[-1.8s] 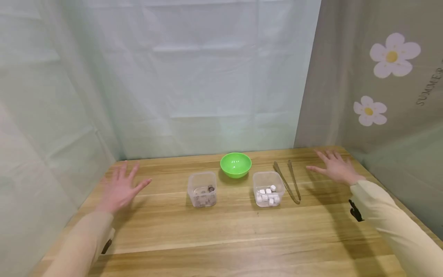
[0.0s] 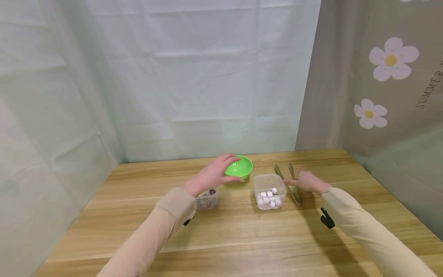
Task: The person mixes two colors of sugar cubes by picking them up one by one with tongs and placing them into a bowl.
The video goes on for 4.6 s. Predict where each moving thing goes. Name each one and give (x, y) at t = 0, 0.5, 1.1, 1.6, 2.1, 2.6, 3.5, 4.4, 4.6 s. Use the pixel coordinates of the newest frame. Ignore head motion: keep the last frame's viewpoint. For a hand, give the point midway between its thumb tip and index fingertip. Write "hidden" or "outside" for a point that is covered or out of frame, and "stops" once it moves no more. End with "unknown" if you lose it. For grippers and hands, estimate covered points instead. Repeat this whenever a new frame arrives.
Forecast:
metal tongs: (291, 184) (291, 184) (292, 179) (291, 170) (290, 165) (290, 159) (277, 178) (269, 181) (269, 181)
left hand: (233, 171) (247, 178) (253, 182) (254, 184) stops
right hand: (285, 180) (283, 189) (289, 186) (289, 173) (288, 167) (289, 166) (278, 182) (269, 184) (270, 185)

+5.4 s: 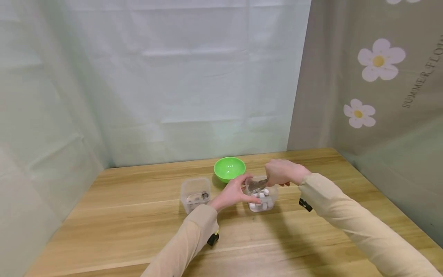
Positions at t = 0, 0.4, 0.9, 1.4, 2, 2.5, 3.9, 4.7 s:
metal tongs: (262, 184) (262, 184) (262, 184) (264, 182) (265, 183) (266, 185) (270, 178) (272, 158)
white sugar cube: hidden hidden hidden hidden hidden hidden (254, 187) (253, 163)
right hand: (265, 186) (265, 187) (264, 188) (266, 186) (267, 187) (267, 188) (271, 182) (271, 163)

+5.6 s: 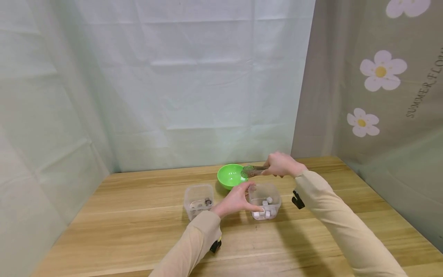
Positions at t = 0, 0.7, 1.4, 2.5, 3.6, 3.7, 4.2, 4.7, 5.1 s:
metal tongs: (258, 170) (270, 166) (277, 187) (273, 196) (272, 196) (272, 194) (278, 187) (276, 170) (265, 165)
white sugar cube: (243, 175) (232, 183) stops
white sugar cube: hidden hidden hidden hidden hidden hidden (262, 192) (257, 176) (247, 169)
right hand: (255, 172) (270, 174) (283, 187) (277, 194) (275, 195) (275, 195) (283, 190) (280, 178) (267, 171)

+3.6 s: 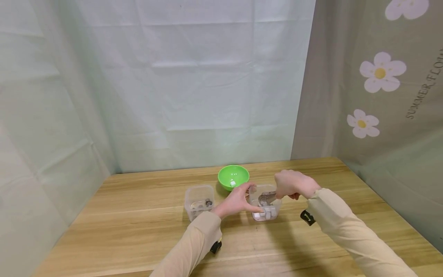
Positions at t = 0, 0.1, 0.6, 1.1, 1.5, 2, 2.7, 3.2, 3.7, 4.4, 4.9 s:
metal tongs: (271, 196) (272, 195) (277, 187) (276, 171) (264, 165) (256, 168) (260, 166) (273, 182) (270, 193) stops
white sugar cube: hidden hidden (261, 192) (257, 176) (246, 170) (241, 173) (233, 180) stops
right hand: (274, 196) (275, 195) (282, 190) (279, 178) (267, 171) (256, 174) (261, 172) (276, 180) (270, 186) (267, 191) (266, 191)

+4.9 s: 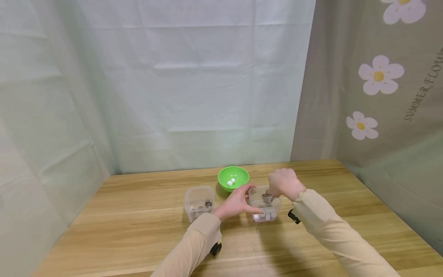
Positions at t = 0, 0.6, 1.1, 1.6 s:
metal tongs: (269, 197) (270, 196) (271, 193) (279, 184)
white sugar cube: hidden hidden (262, 200) (264, 190)
right hand: (266, 192) (272, 192) (273, 190) (285, 185)

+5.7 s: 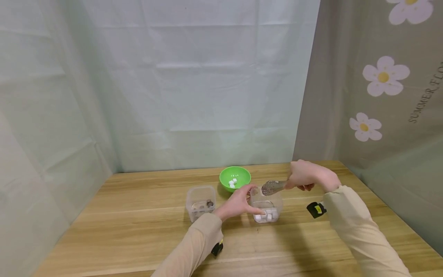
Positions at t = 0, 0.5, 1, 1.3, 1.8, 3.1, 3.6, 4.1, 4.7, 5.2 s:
metal tongs: (278, 185) (270, 171) (261, 172) (259, 171) (269, 171) (268, 198) (269, 197) (273, 200) stops
white sugar cube: (263, 192) (252, 175) (244, 177) (235, 183) stops
right hand: (284, 188) (269, 177) (257, 177) (256, 176) (267, 177) (273, 199) (272, 198) (277, 198) stops

